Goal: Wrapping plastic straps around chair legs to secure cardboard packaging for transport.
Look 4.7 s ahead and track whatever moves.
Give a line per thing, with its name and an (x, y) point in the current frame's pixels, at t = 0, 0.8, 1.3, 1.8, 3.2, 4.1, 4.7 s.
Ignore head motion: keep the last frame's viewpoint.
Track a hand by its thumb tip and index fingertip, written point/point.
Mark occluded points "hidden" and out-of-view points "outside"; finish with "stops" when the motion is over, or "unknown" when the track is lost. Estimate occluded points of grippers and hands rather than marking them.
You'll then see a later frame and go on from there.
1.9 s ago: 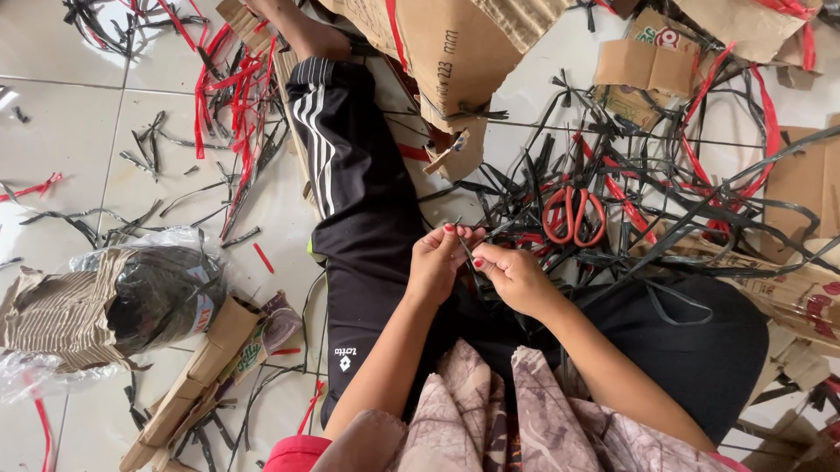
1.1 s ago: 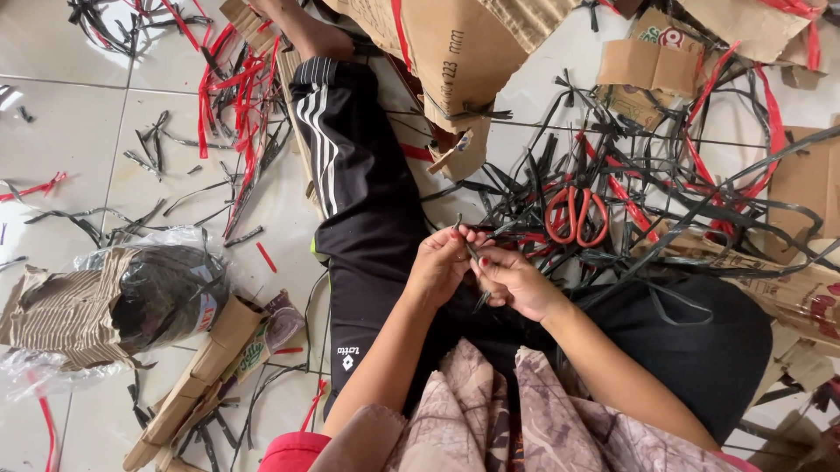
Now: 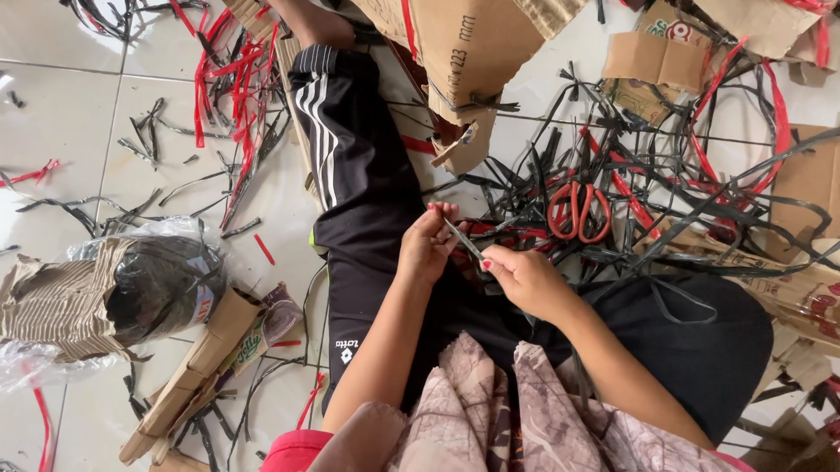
black plastic strap: (469, 244) (500, 262) (489, 243) (490, 251) (493, 249) (507, 251) (504, 243)
left hand: (434, 203)/(442, 203) (470, 252)/(493, 270) (489, 243)/(486, 234) (495, 255)/(484, 242) (495, 254)/(494, 240) (504, 269)/(503, 246) (503, 254)/(501, 249)
right hand: (489, 262)/(483, 266) (507, 252)/(503, 252) (477, 286)/(483, 287) (495, 249)/(495, 237) (494, 259)/(500, 256) (512, 237)/(514, 232) (504, 253)/(513, 234)

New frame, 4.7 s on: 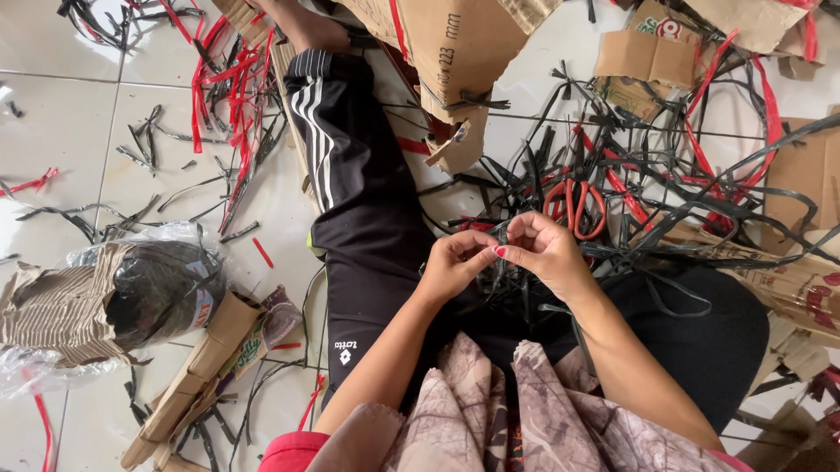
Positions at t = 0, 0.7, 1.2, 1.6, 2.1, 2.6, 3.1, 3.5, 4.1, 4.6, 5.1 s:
black plastic strap: (500, 241) (502, 245) (500, 240) (496, 246) (493, 232) (487, 225) (474, 211) (474, 122) (521, 142) (527, 145) (529, 143)
left hand: (499, 251)/(497, 247) (496, 253)/(494, 246) (497, 249)/(492, 239) (490, 247)/(489, 242) (390, 198)/(379, 197) (320, 192)/(309, 193) (430, 191)/(418, 185) (457, 164)/(424, 131) (443, 164)/(431, 153) (445, 156)/(420, 126) (453, 154)/(442, 142)
right hand: (500, 251)/(510, 231) (511, 242)/(507, 233) (502, 245)/(501, 239) (500, 246)/(497, 240) (603, 194)/(608, 189) (625, 189)/(621, 184) (513, 211)/(502, 223) (515, 134)/(503, 133) (488, 174)/(489, 178) (528, 162)/(539, 158) (533, 136)/(534, 136)

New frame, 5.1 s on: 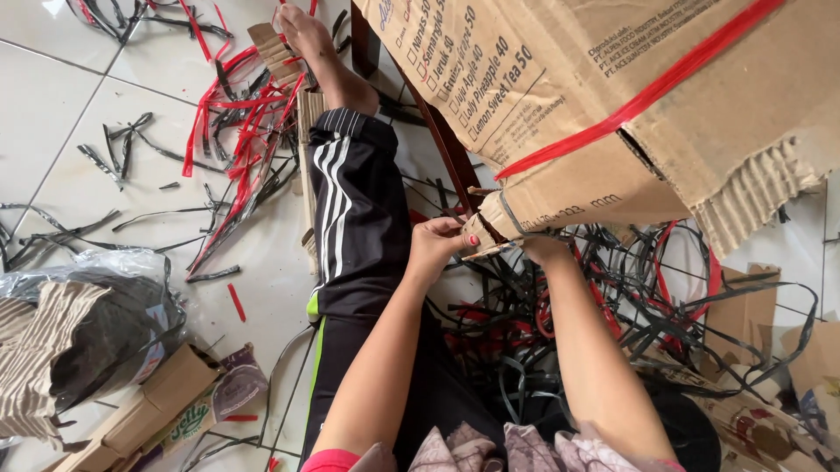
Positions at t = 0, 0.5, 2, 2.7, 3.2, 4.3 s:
black plastic strap: (532, 236) (495, 246) (472, 249) (509, 248) (498, 257) (466, 260)
left hand: (482, 237)/(468, 221) (471, 227)/(465, 229) (474, 249)/(468, 259) (499, 250)/(502, 268) (490, 254)/(490, 265) (460, 203)/(463, 189)
right hand: (524, 226)/(521, 225) (500, 240)/(506, 220) (461, 209)/(507, 209) (490, 247)/(502, 239) (491, 257)/(499, 253) (460, 242)/(482, 224)

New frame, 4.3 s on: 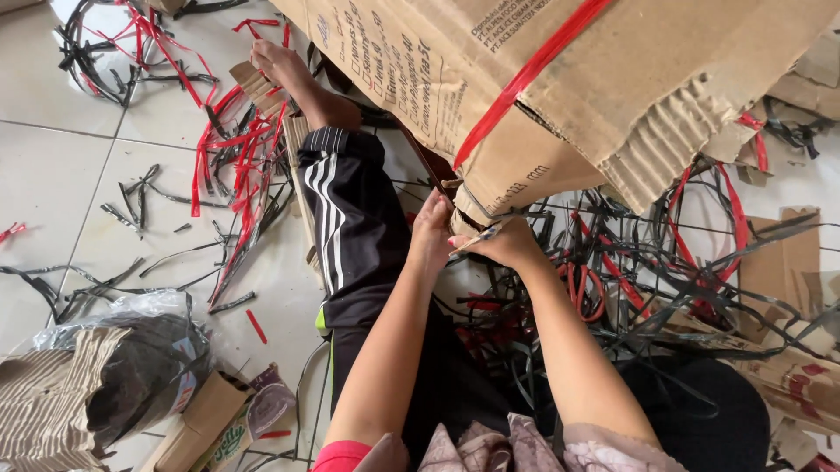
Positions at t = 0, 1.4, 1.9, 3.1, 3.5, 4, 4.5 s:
black plastic strap: (462, 254) (494, 264) (485, 280) (504, 276) (492, 288) (491, 258) (486, 250)
left hand: (448, 199)/(450, 184) (482, 249)/(480, 240) (490, 242)/(488, 243) (516, 299)/(508, 296) (516, 301)/(507, 299) (484, 247)/(478, 248) (476, 249)/(465, 243)
right hand: (450, 239)/(471, 216) (505, 281)/(499, 276) (495, 305)/(488, 294) (502, 234)/(493, 251) (485, 263)/(488, 263) (498, 256)/(507, 266) (485, 251)/(492, 258)

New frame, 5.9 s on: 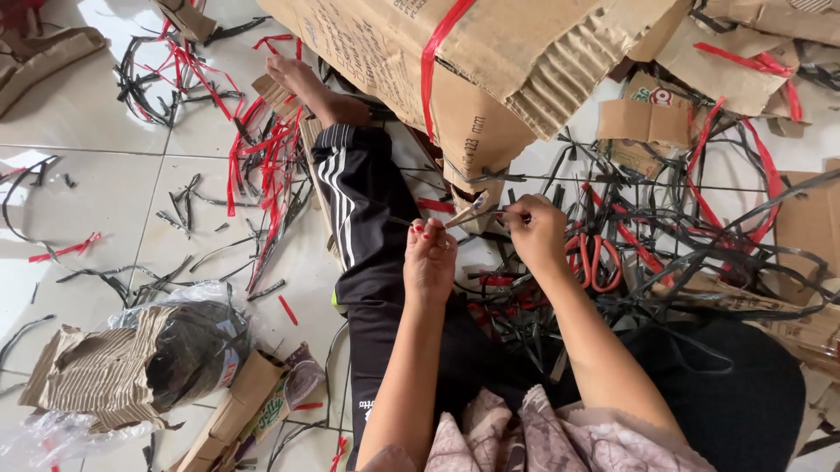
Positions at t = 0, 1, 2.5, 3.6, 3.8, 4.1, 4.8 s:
black plastic strap: (478, 216) (483, 226) (500, 238) (501, 230) (496, 230) (490, 232) (484, 234)
left hand: (420, 226)/(421, 231) (469, 237)/(477, 246) (493, 226)/(485, 222) (493, 226)/(482, 221) (486, 227)/(481, 223) (491, 232)/(488, 226) (492, 244)/(487, 238)
right hand: (508, 214)/(509, 216) (541, 184)/(537, 203) (499, 232)/(501, 222) (503, 246)/(500, 248) (509, 228)/(504, 229) (496, 232)/(498, 225) (486, 225)/(490, 222)

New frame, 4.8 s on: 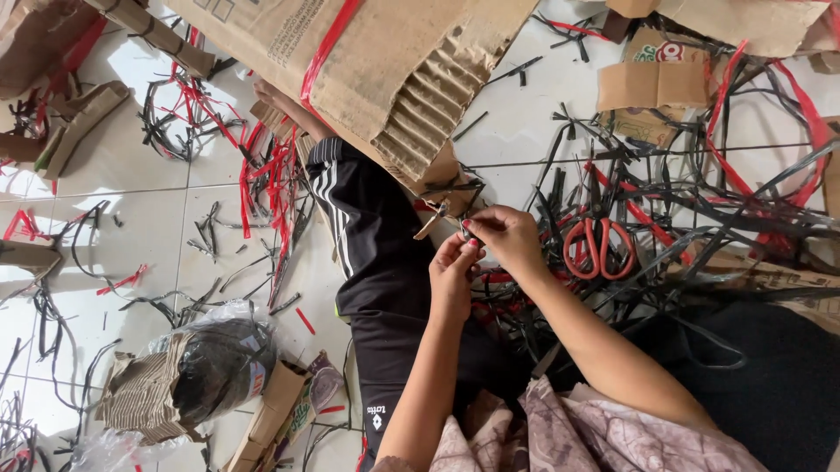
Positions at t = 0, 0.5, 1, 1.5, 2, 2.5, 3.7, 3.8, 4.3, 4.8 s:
black plastic strap: (466, 231) (467, 230) (463, 230) (463, 230) (458, 217) (454, 241) (467, 249) (467, 248) (468, 255) (494, 280)
red-handled scissors: (597, 228) (597, 228) (597, 228) (597, 228) (597, 228) (597, 228) (557, 255) (545, 264) (524, 252) (601, 227)
left hand: (474, 240)/(471, 234) (473, 241)/(467, 235) (471, 242)/(468, 237) (456, 244)/(455, 238) (437, 240)/(443, 239) (454, 248)/(463, 259) (463, 259)/(472, 271) (463, 259)/(472, 272) (465, 262)/(471, 277) (476, 296)/(483, 284)
right hand: (468, 222)/(472, 218) (465, 222)/(472, 216) (464, 224)/(469, 227) (482, 213)/(488, 221) (503, 157)/(506, 170) (483, 293)/(488, 289) (557, 292)/(568, 271) (551, 303)/(561, 280) (532, 272)/(539, 268) (609, 239)/(628, 246)

